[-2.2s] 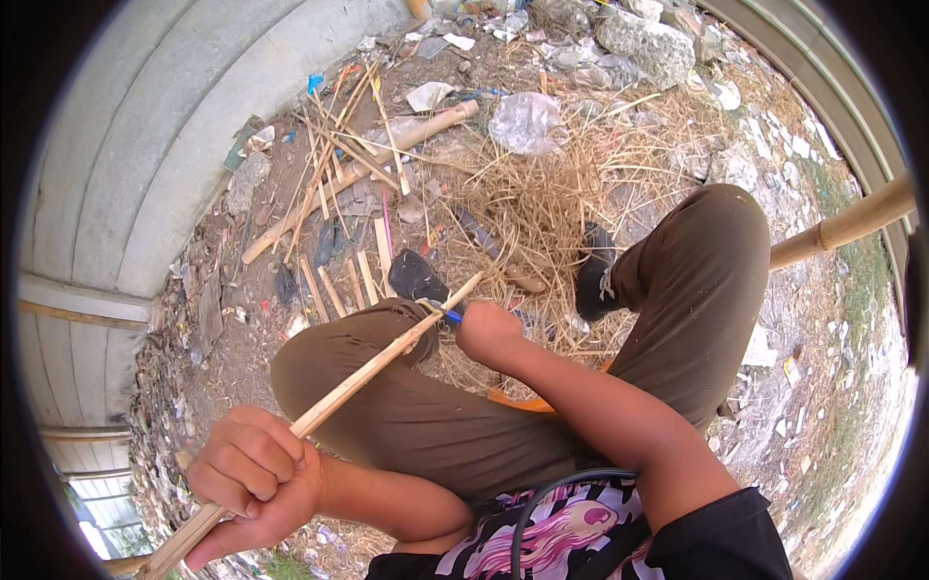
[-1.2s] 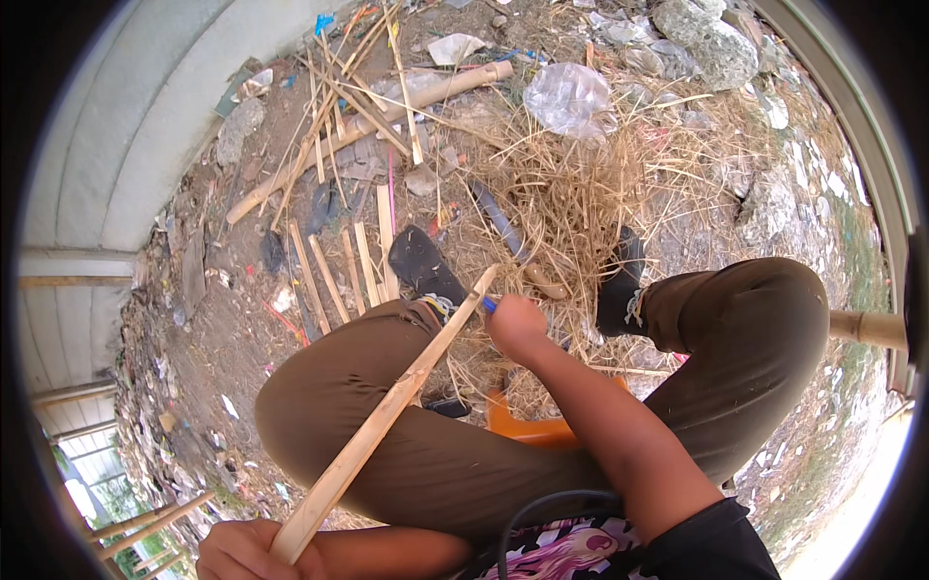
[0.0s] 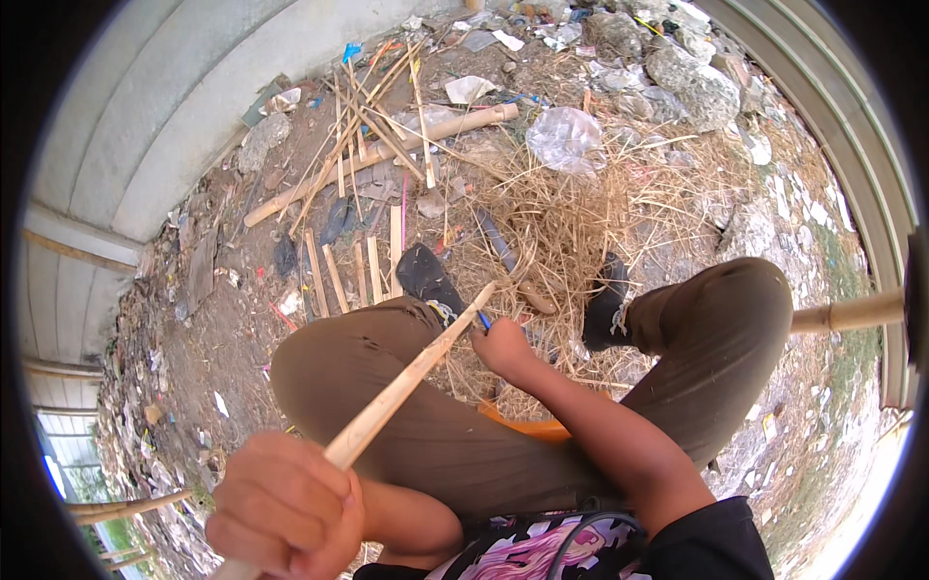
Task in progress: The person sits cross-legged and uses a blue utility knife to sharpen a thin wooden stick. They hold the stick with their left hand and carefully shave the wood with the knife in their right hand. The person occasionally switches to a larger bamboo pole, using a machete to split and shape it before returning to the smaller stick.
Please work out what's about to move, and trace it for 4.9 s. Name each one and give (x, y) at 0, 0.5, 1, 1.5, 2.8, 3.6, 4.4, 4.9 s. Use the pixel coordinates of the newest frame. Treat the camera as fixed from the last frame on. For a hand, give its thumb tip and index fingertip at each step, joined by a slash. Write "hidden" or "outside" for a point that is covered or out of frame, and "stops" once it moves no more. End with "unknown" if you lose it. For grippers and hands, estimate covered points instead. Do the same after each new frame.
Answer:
long split bamboo stick: (374, 415) (342, 461) (352, 446) (388, 462) (354, 441) (378, 416) (387, 385) (338, 410)
blue utility knife: (483, 320) (461, 414) (489, 399) (512, 347) (484, 353) (499, 312) (512, 295) (523, 329)
left hand: outside/(284, 556) outside/(275, 539) outside/(261, 526) outside/(307, 562) outside/(278, 549) outside/(280, 559) outside/(276, 567) (177, 575)/(227, 523)
right hand: (477, 335)/(490, 345) (461, 359)/(476, 366) (474, 343)/(478, 340) (498, 341)/(502, 339) (470, 336)/(485, 345) (495, 326)/(499, 326) (494, 321)/(504, 318) (517, 342)/(529, 352)

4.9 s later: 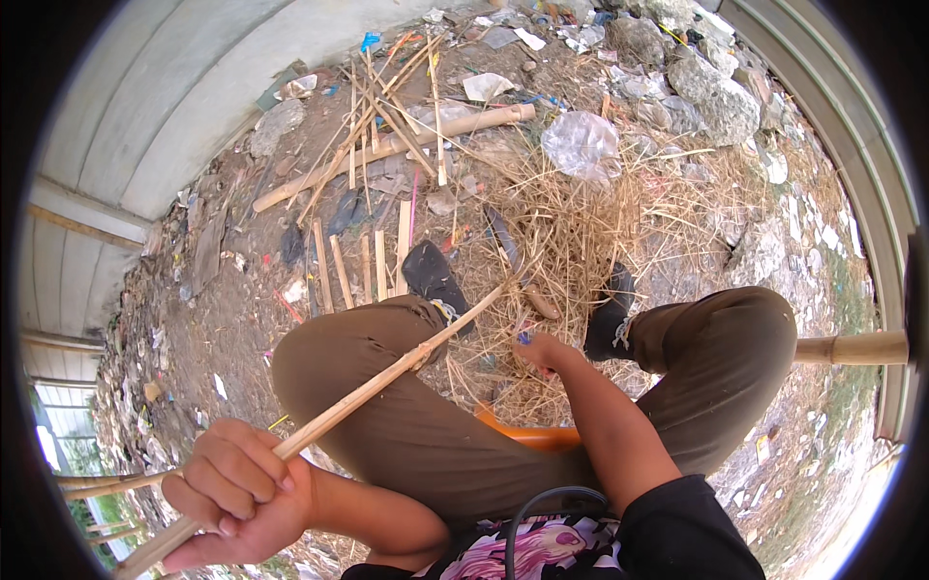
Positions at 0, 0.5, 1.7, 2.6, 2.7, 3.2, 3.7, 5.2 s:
long split bamboo stick: (334, 415) (318, 419) (389, 153) (328, 156) (330, 154) (342, 140) (322, 146) (319, 163)
blue utility knife: (525, 339) (537, 359) stops
machete with wooden handle: (514, 258) (514, 258) (600, 232) (516, 270) (519, 258) (547, 268) (553, 242) (521, 283)
right hand: (520, 346)/(531, 357) (535, 312)/(541, 300) (567, 262)/(573, 283) (527, 299)/(532, 311) (531, 295)/(536, 306) (535, 283)/(543, 297) (535, 259)/(543, 272) (528, 327)/(537, 341)

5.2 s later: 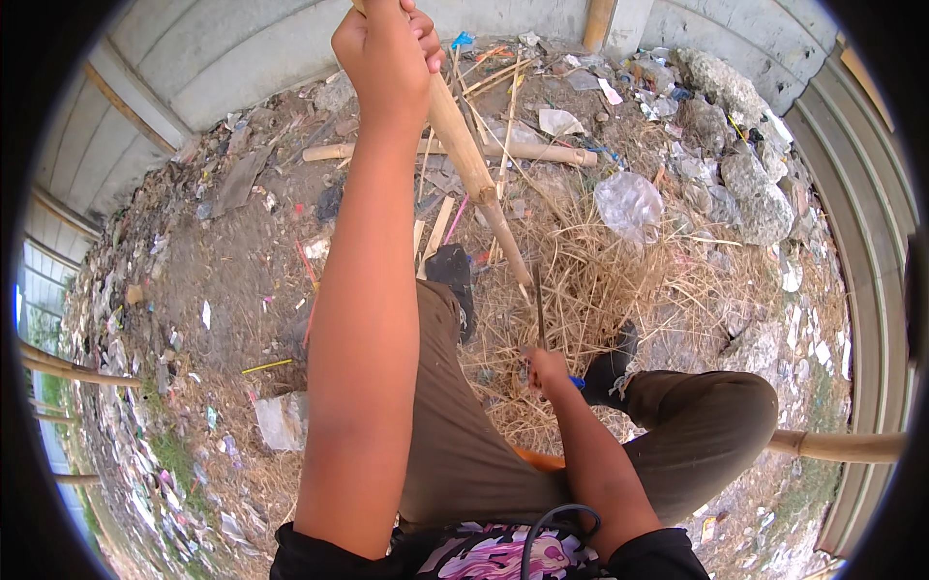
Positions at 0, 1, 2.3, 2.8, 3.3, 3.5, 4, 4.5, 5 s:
long split bamboo stick: (453, 133) (415, 122) (431, 278) (382, 361) (417, 323) (416, 336) (466, 335) (438, 322) (458, 323)
blue utility knife: (575, 383) (575, 383) (544, 319) (491, 351) (508, 337) (525, 348) (523, 318) (503, 321) (518, 311)
machete with wooden handle: (540, 312) (559, 307) stops
left hand: outside/(415, 6) (349, 19)/(358, 15) (85, 125)/(205, 183) unknown
right hand: (535, 354)/(539, 369) (547, 360)/(552, 359) (542, 317)/(521, 345) (497, 364)/(489, 387) (509, 351)/(498, 373) (519, 358)/(502, 380) (524, 330)/(509, 360) (503, 336)/(494, 360) (519, 321)/(499, 352)

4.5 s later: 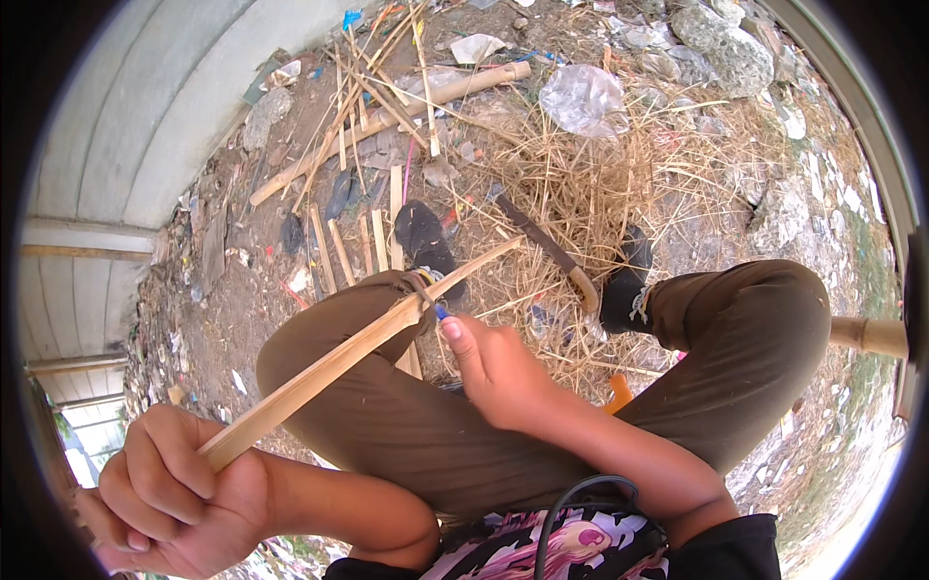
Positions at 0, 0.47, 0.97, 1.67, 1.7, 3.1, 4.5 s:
long split bamboo stick: (316, 377) (325, 377) (301, 378) (319, 378) (319, 380) (292, 376) (282, 361)
blue utility knife: (440, 312) (459, 288) (485, 262) (526, 249) (522, 250) (440, 292) (443, 275)
right hand: (448, 326)/(464, 346) (470, 296)/(474, 330) (485, 265)/(496, 295) (532, 250)/(537, 272) (531, 251)/(535, 273) (448, 302)/(461, 325) (455, 283)/(465, 308)

